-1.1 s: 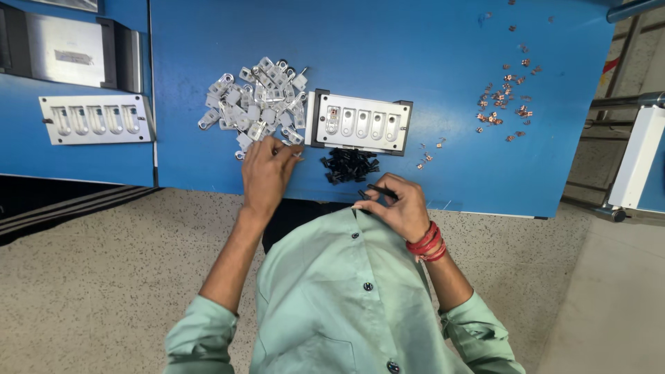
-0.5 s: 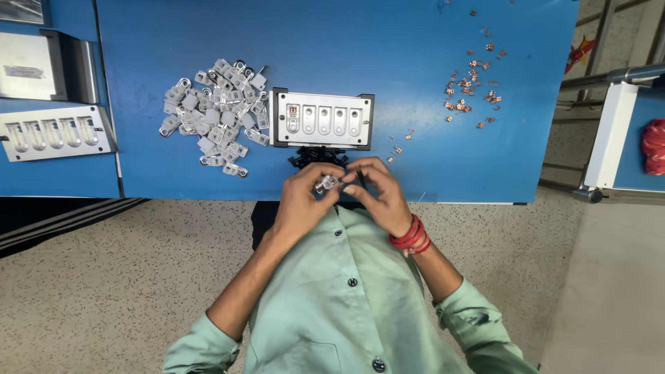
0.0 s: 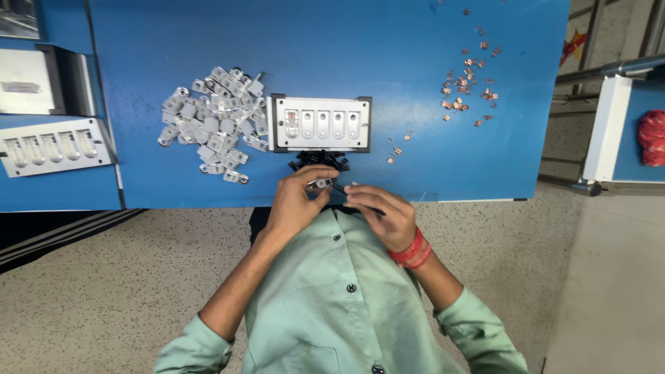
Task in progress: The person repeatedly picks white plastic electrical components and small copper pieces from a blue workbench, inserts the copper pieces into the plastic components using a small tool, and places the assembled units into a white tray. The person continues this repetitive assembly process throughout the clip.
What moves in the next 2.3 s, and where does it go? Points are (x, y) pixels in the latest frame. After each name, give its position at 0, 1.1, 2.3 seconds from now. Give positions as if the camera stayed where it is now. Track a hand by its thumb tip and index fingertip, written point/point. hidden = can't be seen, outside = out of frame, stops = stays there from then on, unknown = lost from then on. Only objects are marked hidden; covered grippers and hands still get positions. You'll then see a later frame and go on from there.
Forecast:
black tweezers: (351, 195) (371, 180) (388, 176)
white plastic component: (320, 184) (308, 124) (308, 124)
small copper piece: (390, 160) (390, 160) (372, 171)
left hand: (327, 191)/(335, 172) (307, 132)/(300, 108) (308, 202)/(306, 196)
right hand: (353, 206)/(351, 197) (376, 189)/(379, 182) (369, 171)/(380, 170)

